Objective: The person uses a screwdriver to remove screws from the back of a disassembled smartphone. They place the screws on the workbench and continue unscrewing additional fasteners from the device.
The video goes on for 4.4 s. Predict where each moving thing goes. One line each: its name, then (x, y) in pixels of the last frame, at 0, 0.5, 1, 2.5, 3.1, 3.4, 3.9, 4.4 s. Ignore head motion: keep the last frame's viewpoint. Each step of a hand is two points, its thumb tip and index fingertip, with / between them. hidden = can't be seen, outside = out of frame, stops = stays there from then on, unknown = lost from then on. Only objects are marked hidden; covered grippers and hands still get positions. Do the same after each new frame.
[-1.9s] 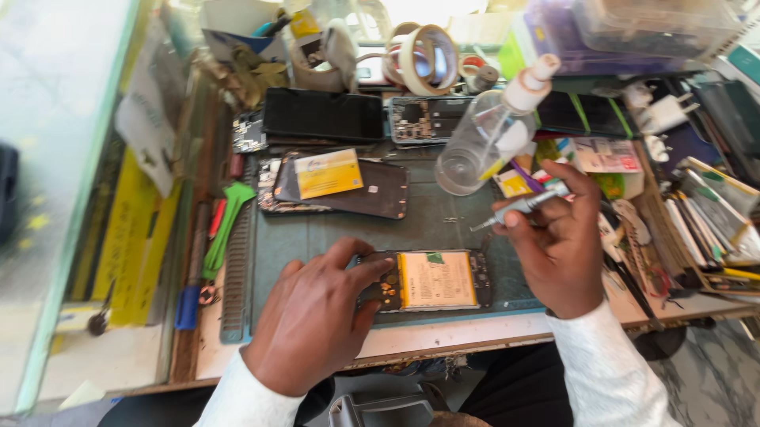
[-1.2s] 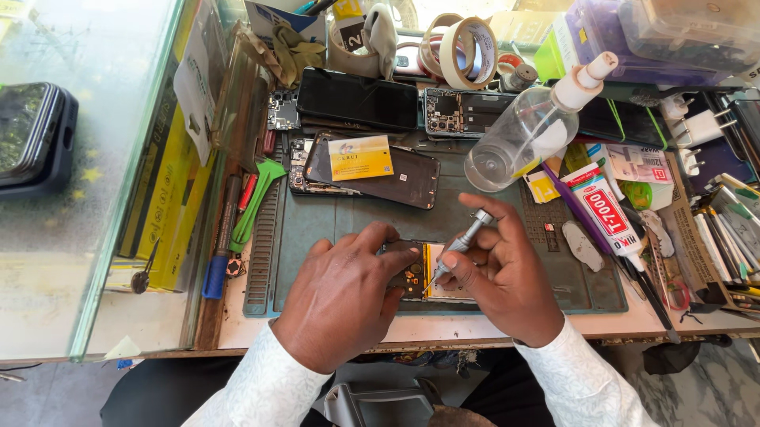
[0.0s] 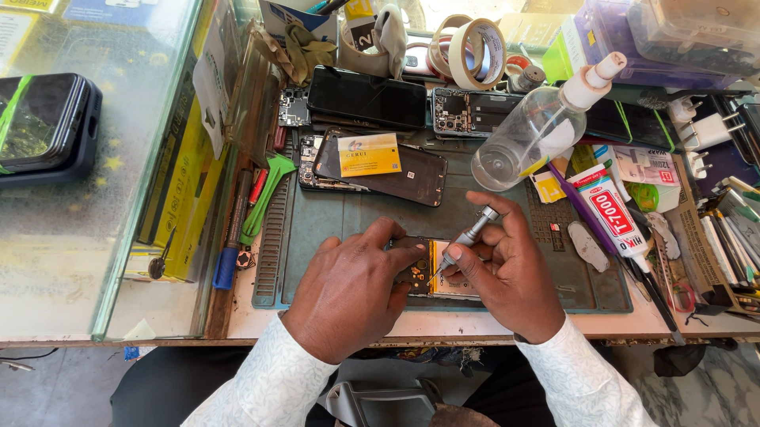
silver precision screwdriver: (465, 240) (470, 244) (462, 251) (443, 274) (445, 266) (447, 266) (451, 264) (464, 257)
right hand: (453, 252)/(471, 197) (457, 260)/(476, 202) (452, 269)/(469, 209) (450, 284)/(440, 241) (447, 282)/(440, 232) (447, 286)/(444, 235) (445, 279)/(452, 226) (455, 272)/(477, 214)

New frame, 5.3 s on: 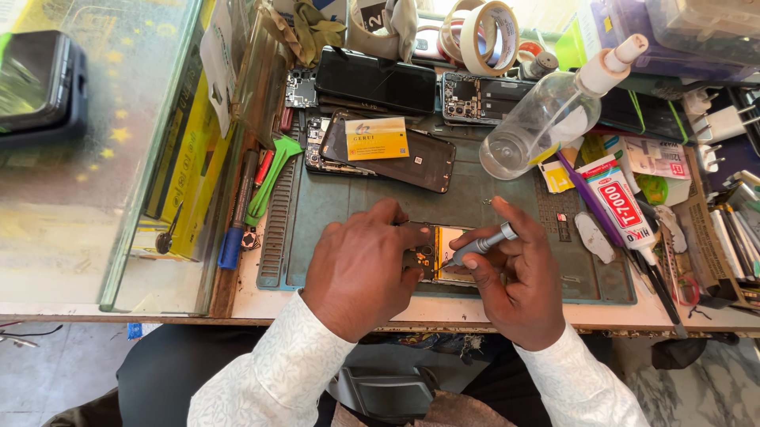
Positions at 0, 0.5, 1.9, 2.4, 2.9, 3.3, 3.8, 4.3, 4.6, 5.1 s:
silver precision screwdriver: (479, 246) (476, 245) (471, 246) (468, 248) (503, 246) (560, 191) (562, 191) (504, 199) (483, 193) (478, 190)
right hand: (467, 260)/(496, 201) (464, 259)/(492, 203) (453, 261)/(473, 202) (452, 270)/(470, 216) (478, 253)/(481, 229) (542, 199)/(584, 159) (542, 198)/(584, 161) (486, 211)/(522, 159) (467, 202)/(496, 154) (462, 195)/(492, 154)

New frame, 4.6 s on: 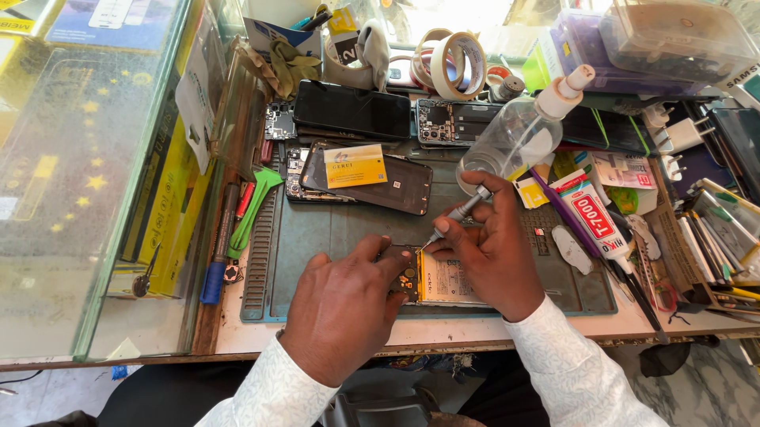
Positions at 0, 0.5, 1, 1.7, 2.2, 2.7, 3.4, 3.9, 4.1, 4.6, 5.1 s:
silver precision screwdriver: (457, 215) (452, 213) (451, 212) (451, 212) (452, 212) (451, 215) (440, 223) (447, 209) (440, 216) (440, 222) (426, 224)
right hand: (442, 224)/(467, 177) (438, 218)/(463, 177) (436, 214)/(461, 176) (437, 215)/(463, 177) (439, 215)/(467, 177) (432, 224)/(460, 178) (414, 234)/(429, 184) (439, 226)/(429, 183) (432, 231)/(418, 186) (420, 241)/(422, 184) (417, 243)/(414, 185)

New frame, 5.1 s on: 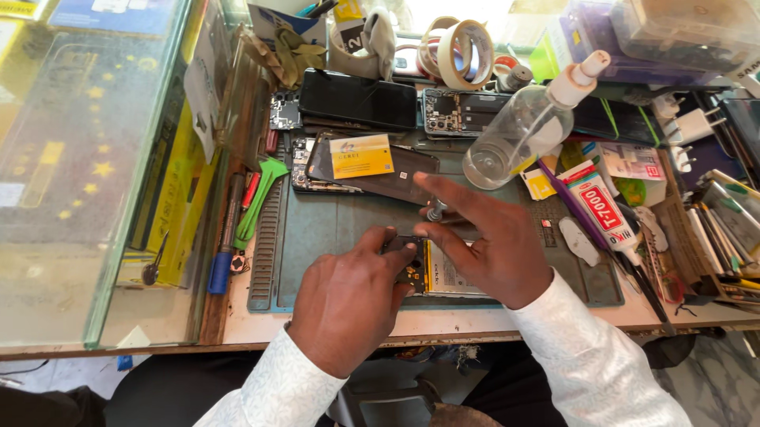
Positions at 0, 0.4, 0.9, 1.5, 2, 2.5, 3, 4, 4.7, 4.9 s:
silver precision screwdriver: (435, 215) (539, 208) (514, 261) (542, 255) (541, 245) (516, 235) (483, 228) (490, 261) stops
opened smartphone with yellow-edged white battery: (442, 268) (442, 268) (448, 268) (456, 277) (458, 279) (455, 278) (452, 279) (454, 288) stops
left hand: (403, 292)/(414, 248) (407, 293)/(414, 248) (406, 295)/(415, 229) (408, 304)/(424, 238) (410, 304)/(430, 244) (409, 302)/(429, 244) (407, 300)/(425, 239) (433, 278)/(432, 266) stops
right hand: (425, 234)/(423, 175) (525, 229)/(533, 170) (484, 286)/(490, 223) (499, 263)/(498, 250) (497, 255)/(497, 257) (471, 259)/(500, 258) (442, 256)/(472, 252) (450, 278)/(484, 263) stops

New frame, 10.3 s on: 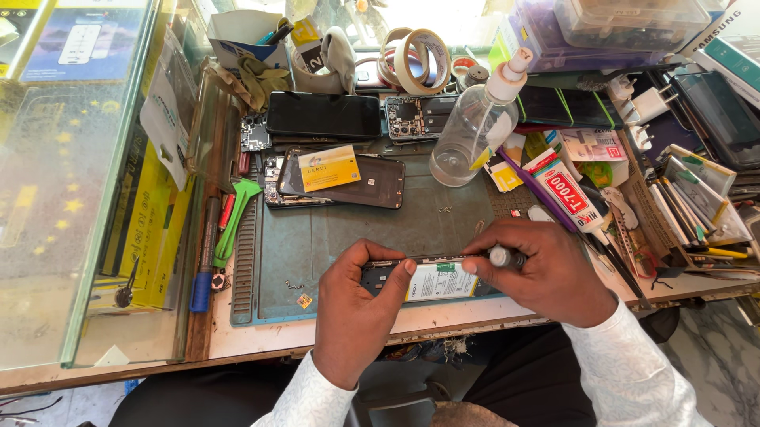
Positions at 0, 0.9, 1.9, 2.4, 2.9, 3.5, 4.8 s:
silver precision screwdriver: (505, 257) (474, 260) (527, 198) (521, 193) (475, 189) (461, 194) (460, 216)
left hand: (411, 264)/(400, 265) (362, 284)/(354, 235) (359, 304)/(358, 251) (368, 302)/(366, 253) (368, 306)/(367, 251) (367, 304)/(366, 251) (377, 303)/(374, 258)
right hand: (469, 270)/(470, 258) (452, 274)/(450, 241) (518, 210)/(509, 197) (499, 200)/(504, 185) (472, 206)/(476, 182) (464, 207)/(460, 198) (467, 228)/(466, 217)

